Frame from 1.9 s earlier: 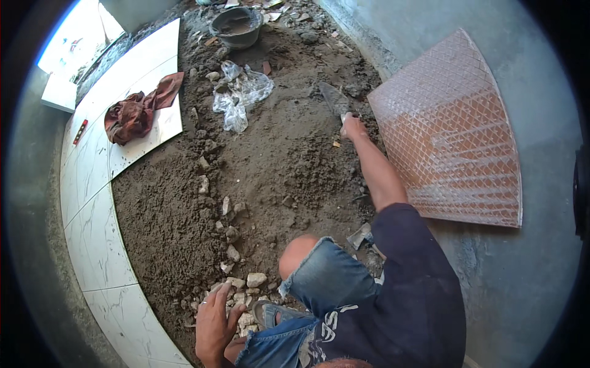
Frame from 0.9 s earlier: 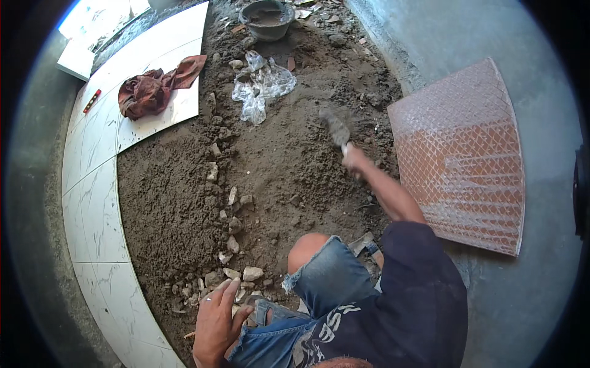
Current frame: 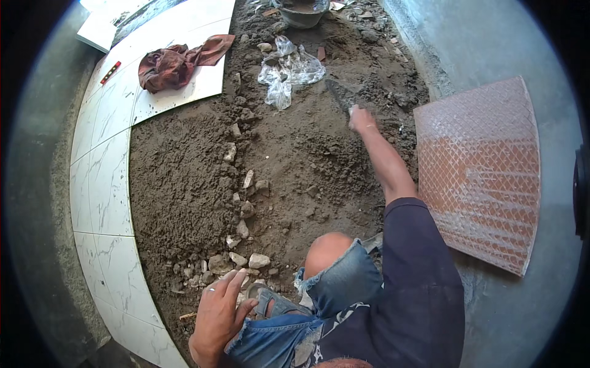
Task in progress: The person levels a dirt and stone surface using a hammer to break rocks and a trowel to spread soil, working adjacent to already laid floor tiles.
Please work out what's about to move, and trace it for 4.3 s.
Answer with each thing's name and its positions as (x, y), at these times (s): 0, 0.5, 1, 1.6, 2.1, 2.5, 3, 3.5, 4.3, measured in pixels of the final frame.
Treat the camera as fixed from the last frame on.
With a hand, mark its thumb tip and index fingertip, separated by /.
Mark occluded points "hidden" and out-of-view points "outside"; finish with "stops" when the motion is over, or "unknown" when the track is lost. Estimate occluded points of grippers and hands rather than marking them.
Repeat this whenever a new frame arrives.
metal trowel with wooden handle: (343, 98) (305, 89) (333, 99) (365, 85) (360, 75) (336, 88) (341, 85) (335, 63) (332, 95)
left hand: (256, 305)/(241, 273) (249, 318)/(231, 287) (238, 322)/(225, 295) (246, 303)/(236, 279) (248, 296)/(238, 270) (256, 299)/(242, 268) (255, 307)/(239, 274) (250, 309)/(233, 279) (251, 310)/(235, 277)
right hand: (353, 115)/(356, 117) (328, 99)/(329, 94) (345, 114)/(349, 113) (375, 109)/(378, 106) (371, 98)/(372, 98) (357, 105)/(356, 103) (352, 100)/(355, 109) (345, 78)/(348, 83) (353, 103)/(354, 103)

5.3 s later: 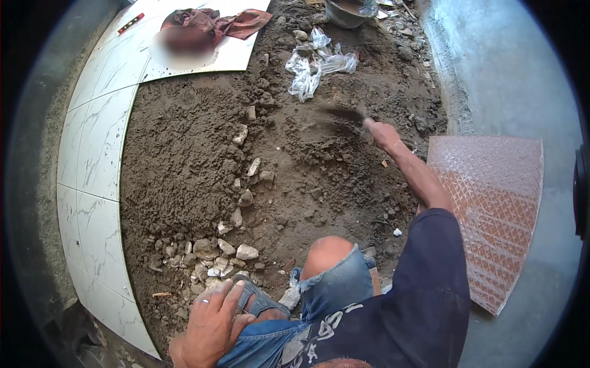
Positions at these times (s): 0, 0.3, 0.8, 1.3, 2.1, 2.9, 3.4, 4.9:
metal trowel with wooden handle: (348, 116) (356, 133) (367, 159) (336, 196) (289, 240) (408, 179) (397, 183) (412, 184)
left hand: (253, 321)/(240, 285) (253, 331)/(241, 295) (264, 328)/(259, 293) (281, 342)/(281, 310) (285, 346)/(285, 316) (278, 341)/(284, 309) (275, 336)/(280, 303) (274, 336)/(281, 303)
right hand: (366, 128)/(369, 130) (376, 142)/(379, 147) (371, 189)/(377, 185) (347, 226)/(355, 220) (321, 282)/(323, 253) (399, 203)/(406, 204) (393, 208)/(400, 207) (400, 208)/(405, 208)

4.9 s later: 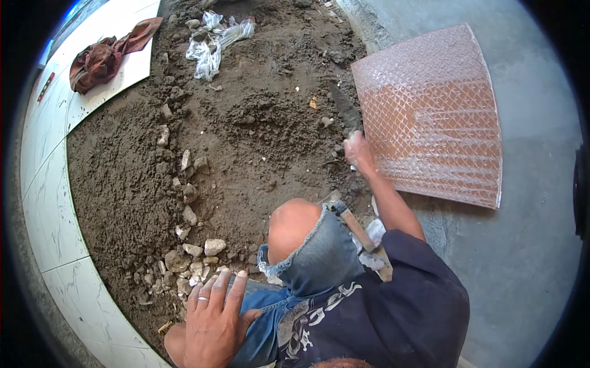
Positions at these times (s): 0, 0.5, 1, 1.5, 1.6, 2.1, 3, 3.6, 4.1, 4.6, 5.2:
metal trowel with wooden handle: (348, 114) (366, 122) (332, 108) (361, 129) (332, 134) (335, 131) (334, 161) (315, 143) (316, 154) (314, 107) (297, 115)
left hand: (257, 316)/(243, 275) (252, 320)/(235, 278) (256, 318)/(240, 277) (258, 323)/(242, 282) (258, 326)/(241, 285) (257, 324)/(239, 283) (256, 320)/(239, 279) (259, 320)/(244, 279) (258, 323)/(241, 281) (254, 311)/(238, 272) (257, 298)/(241, 262)
right hand: (346, 142)/(351, 139) (362, 144)/(369, 145) (349, 130)/(354, 126) (340, 147)/(348, 149) (328, 154)/(337, 154) (334, 160)/(342, 156) (320, 175)/(320, 182) (302, 168)/(310, 166) (318, 179)/(325, 176) (308, 136)/(316, 133) (308, 138)/(312, 139)

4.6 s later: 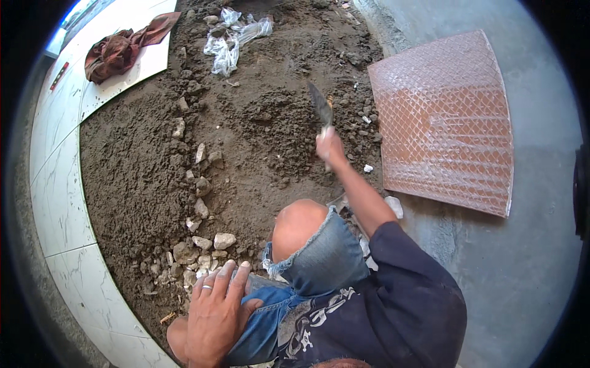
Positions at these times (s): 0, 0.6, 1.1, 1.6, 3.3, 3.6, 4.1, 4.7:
metal trowel with wooden handle: (323, 109) (305, 116) (296, 177) (170, 133) (284, 119) (269, 104) (304, 89) (289, 166)
left hand: (256, 308)/(242, 268) (260, 295)/(245, 258) (261, 289)/(243, 255) (255, 289)/(236, 257) (262, 188)/(255, 183) (253, 179)/(248, 175) (270, 178)/(248, 173) (281, 174)/(255, 174)
right hand: (316, 136)/(324, 134) (316, 139)/(319, 140) (314, 178)/(313, 176) (196, 138)/(207, 135) (305, 130)/(313, 130) (287, 116)/(290, 126) (316, 103)/(320, 101) (307, 175)/(312, 172)

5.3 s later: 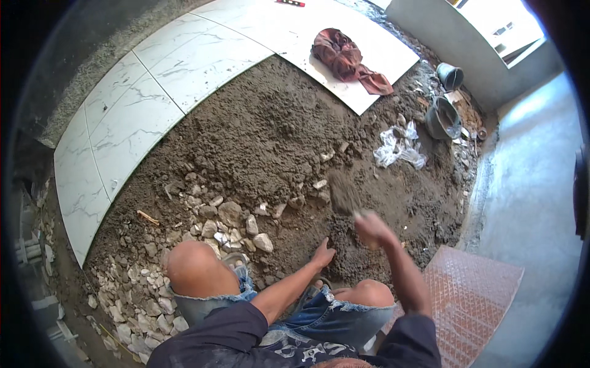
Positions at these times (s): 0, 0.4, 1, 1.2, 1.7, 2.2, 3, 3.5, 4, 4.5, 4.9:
metal trowel with wooden handle: (347, 198) (354, 140) (375, 215) (364, 231) (361, 235) (373, 231) (381, 231) (369, 216) (366, 209) (409, 219) (403, 231)
left hand: (335, 250)/(327, 239) (330, 250)/(325, 238) (328, 256)/(325, 238) (326, 256)/(323, 239) (320, 250)/(316, 234) (321, 252)/(319, 235) (324, 254)/(323, 235) (318, 254)/(317, 233) (322, 259)/(321, 238) stops
right hand: (357, 216)/(360, 222) (361, 168)/(365, 166) (382, 240)/(384, 232) (376, 249)/(379, 243) (371, 249)/(374, 247) (380, 244)/(383, 243) (385, 249)/(386, 248) (375, 231)/(377, 231) (371, 226)/(373, 223) (399, 237)/(401, 237) (397, 250)/(400, 251)

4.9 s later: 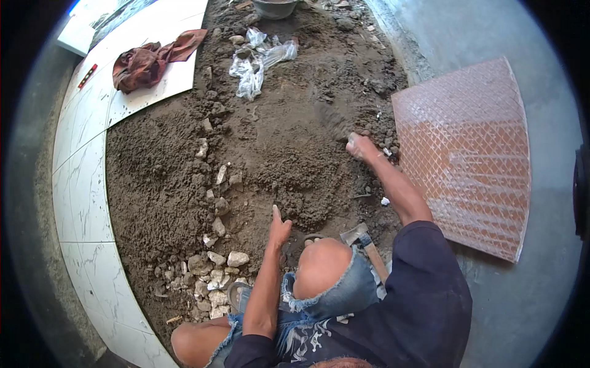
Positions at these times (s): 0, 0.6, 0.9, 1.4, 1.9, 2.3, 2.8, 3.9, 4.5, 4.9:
metal trowel with wooden handle: (336, 123) (345, 139) (337, 134) (327, 132) (328, 166) (320, 162) hidden (283, 125) (310, 158) (345, 159)
left hand: (288, 222)/(273, 206) (286, 221)/(269, 204) (284, 222)/(268, 205) (287, 222)/(270, 205) (287, 222)/(271, 207) (280, 191)/(260, 183) (301, 196)/(278, 191) (271, 204)/(258, 199) (275, 204)/(256, 192) (284, 205)/(264, 193)
right hand: (348, 145)/(352, 142) (348, 160)/(354, 157) (342, 154)/(346, 155) (340, 154)/(344, 149) (342, 184)/(347, 178) (332, 185)/(335, 178) (313, 224)/(320, 219) (302, 142)/(304, 134) (331, 177)/(333, 172) (353, 184)/(360, 184)

